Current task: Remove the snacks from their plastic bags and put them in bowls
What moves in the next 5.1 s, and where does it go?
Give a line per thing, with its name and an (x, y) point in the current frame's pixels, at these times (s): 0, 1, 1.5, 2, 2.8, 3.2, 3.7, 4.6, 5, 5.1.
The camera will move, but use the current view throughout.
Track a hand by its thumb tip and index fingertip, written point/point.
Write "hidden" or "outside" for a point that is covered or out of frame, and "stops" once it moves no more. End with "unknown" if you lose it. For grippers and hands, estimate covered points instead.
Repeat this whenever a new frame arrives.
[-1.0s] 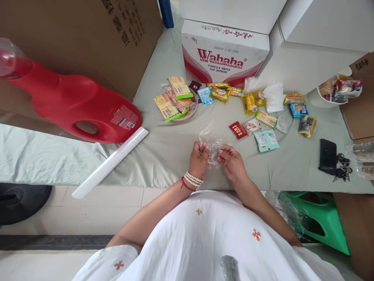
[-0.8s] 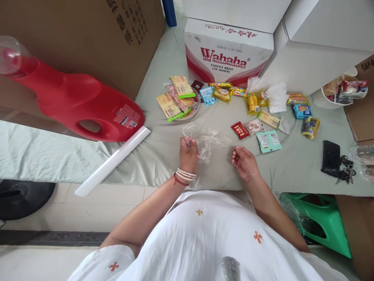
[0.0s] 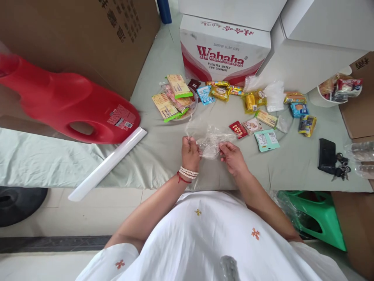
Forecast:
clear plastic wrap sheet: (210, 144) (224, 143) (222, 153) (221, 157) (218, 167) (218, 167) (213, 162) (215, 150) (209, 155) (209, 156)
mint green snack packet: (266, 140) (266, 140) (267, 139) (272, 148) (214, 151) (214, 151) (226, 150) (207, 112) (209, 141) (212, 143)
small red snack packet: (238, 130) (238, 130) (238, 130) (238, 130) (235, 129) (238, 129) (233, 145) (214, 94) (220, 138) (222, 140)
left hand: (193, 133)/(192, 142) (190, 155)/(195, 158) (198, 167)/(199, 163) (198, 179)/(201, 157) (194, 156)/(195, 147) (197, 166)/(194, 147) (196, 168)/(193, 146) (197, 168)/(194, 145) stops
right hand: (219, 143)/(221, 149) (251, 161)/(252, 165) (265, 141)/(273, 138) (272, 143)/(285, 136) (234, 131)/(240, 127) (233, 138)/(230, 127) (232, 150)/(228, 137) (203, 102)/(213, 96) (210, 138)/(218, 135) (213, 143)/(220, 137)

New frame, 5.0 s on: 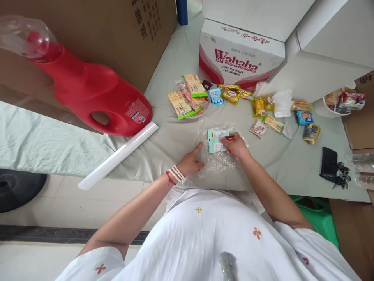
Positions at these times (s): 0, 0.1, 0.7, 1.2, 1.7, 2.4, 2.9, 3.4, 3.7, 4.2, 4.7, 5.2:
clear plastic wrap sheet: (217, 155) (217, 155) (216, 154) (216, 146) (212, 137) (216, 133) (219, 135) (215, 140) (217, 141) (226, 141) (224, 140) (225, 143)
small red snack packet: (229, 138) (230, 141) (223, 144) (230, 144) (230, 144) (230, 146) (231, 148) (226, 146) (226, 148) (229, 148) (229, 142) (231, 147)
left hand: (205, 164)/(201, 143) (206, 164)/(200, 143) (200, 162)/(198, 144) (194, 164)/(194, 161) (195, 141)/(195, 130) (220, 148)/(229, 143) (222, 147)/(229, 143) (209, 143)/(215, 146) (210, 133)/(208, 116) (214, 136)/(216, 137) (213, 132)/(215, 133) (215, 131)/(216, 132)
right hand: (220, 138)/(227, 136) (221, 143)/(228, 137) (219, 153)/(218, 134) (241, 154)/(240, 155) (233, 133)/(233, 136) (237, 128)/(240, 129) (230, 127)/(225, 121) (227, 152)/(219, 153) (227, 152)/(220, 156) (234, 147)/(233, 142) (231, 144)/(227, 147) (233, 142)/(231, 142)

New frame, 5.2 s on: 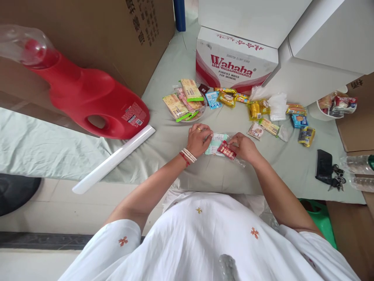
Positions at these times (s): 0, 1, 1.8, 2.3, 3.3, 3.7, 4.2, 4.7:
clear plastic wrap sheet: (221, 146) (214, 146) (214, 152) (229, 151) (231, 154) (230, 155) stops
mint green snack packet: (217, 144) (214, 146) (215, 153) (224, 150) stops
small red snack packet: (227, 150) (216, 146) (213, 152) (218, 155) (222, 156) stops
left hand: (211, 134)/(212, 135) (208, 148)/(213, 147) (201, 152)/(199, 145) (215, 149)/(219, 152) (220, 151)/(215, 145) stops
right hand: (229, 145)/(227, 145) (219, 137)/(219, 135) (218, 159)/(213, 155) (219, 160)/(214, 157) (234, 152)/(234, 143) (242, 154)/(236, 154) (243, 140)/(243, 140) (233, 153)/(231, 151)

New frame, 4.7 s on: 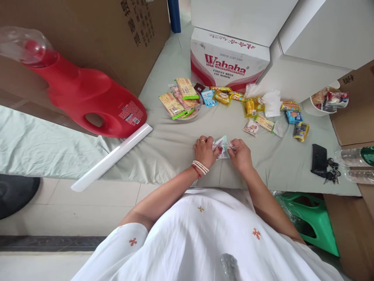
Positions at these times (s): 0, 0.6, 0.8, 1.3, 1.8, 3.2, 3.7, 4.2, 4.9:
clear plastic wrap sheet: (223, 148) (227, 145) (228, 151) (279, 137) (292, 121) (295, 123) stops
mint green snack packet: (221, 147) (227, 145) (228, 151) (279, 137) (292, 121) (295, 123) stops
clear plastic wrap sheet: (279, 128) (279, 128) (279, 128) (279, 128) (279, 128) (226, 155) (223, 152) (219, 153) (234, 161)
left hand: (216, 148)/(213, 143) (221, 146)/(223, 140) (225, 147)/(219, 139) (225, 151)/(219, 146) (201, 161)/(196, 159) (226, 156)/(221, 158) (216, 149)/(210, 153) (215, 151)/(213, 152) (214, 144)/(206, 143)
right hand: (229, 149)/(228, 148) (226, 150)/(223, 147) (233, 151)/(227, 149) (285, 140)/(286, 136) (304, 117)/(301, 116) (233, 151)/(233, 158) (239, 152)/(240, 154) (221, 153)/(221, 157) (242, 145)/(243, 149)

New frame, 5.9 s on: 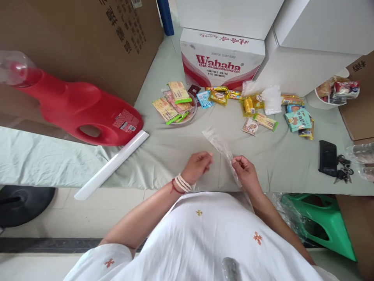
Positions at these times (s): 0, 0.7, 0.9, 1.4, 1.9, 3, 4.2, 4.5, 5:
left hand: (213, 151)/(210, 160) (209, 154)/(206, 149) (229, 156)/(229, 154) (234, 153)/(233, 159) (217, 143)/(217, 147) (214, 146)/(210, 149) (226, 146)/(220, 145) (222, 144)/(219, 150) (207, 136)/(203, 142)
right hand: (232, 160)/(232, 164) (241, 162)/(241, 165) (235, 165)/(234, 168) (240, 153)/(238, 156) (245, 147)/(247, 149) (223, 140)/(224, 142) (225, 149)/(226, 152) (227, 150)/(226, 151) (230, 149)/(230, 150)

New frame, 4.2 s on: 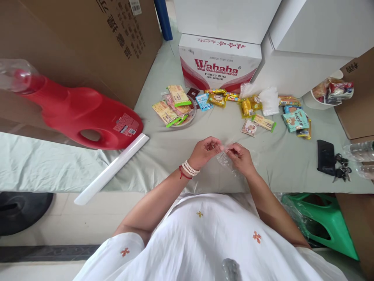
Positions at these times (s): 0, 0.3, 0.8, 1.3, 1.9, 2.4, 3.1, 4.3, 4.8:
clear plastic wrap sheet: (226, 156) (225, 154) (220, 149) (218, 160) (224, 151) (234, 151) (230, 162) (218, 158) (218, 150)
yellow wrapped snack cake: (247, 108) (247, 108) (247, 108) (247, 108) (247, 108) (247, 108) (247, 108) (220, 153) (221, 155)
left hand: (226, 147)/(220, 147) (222, 145)/(219, 151) (207, 138)/(203, 144) (191, 137)/(183, 139) (201, 140)/(198, 138) (210, 150)/(209, 158) (199, 141)/(206, 144) (196, 192)/(203, 175) (196, 149)/(194, 155)
right hand: (225, 150)/(226, 153) (227, 151)/(226, 152) (230, 150)/(230, 151) (235, 140)/(238, 140) (250, 140)/(254, 140) (259, 154)/(259, 156) (219, 187)/(213, 175) (228, 177)/(226, 158) (245, 156)/(243, 160)

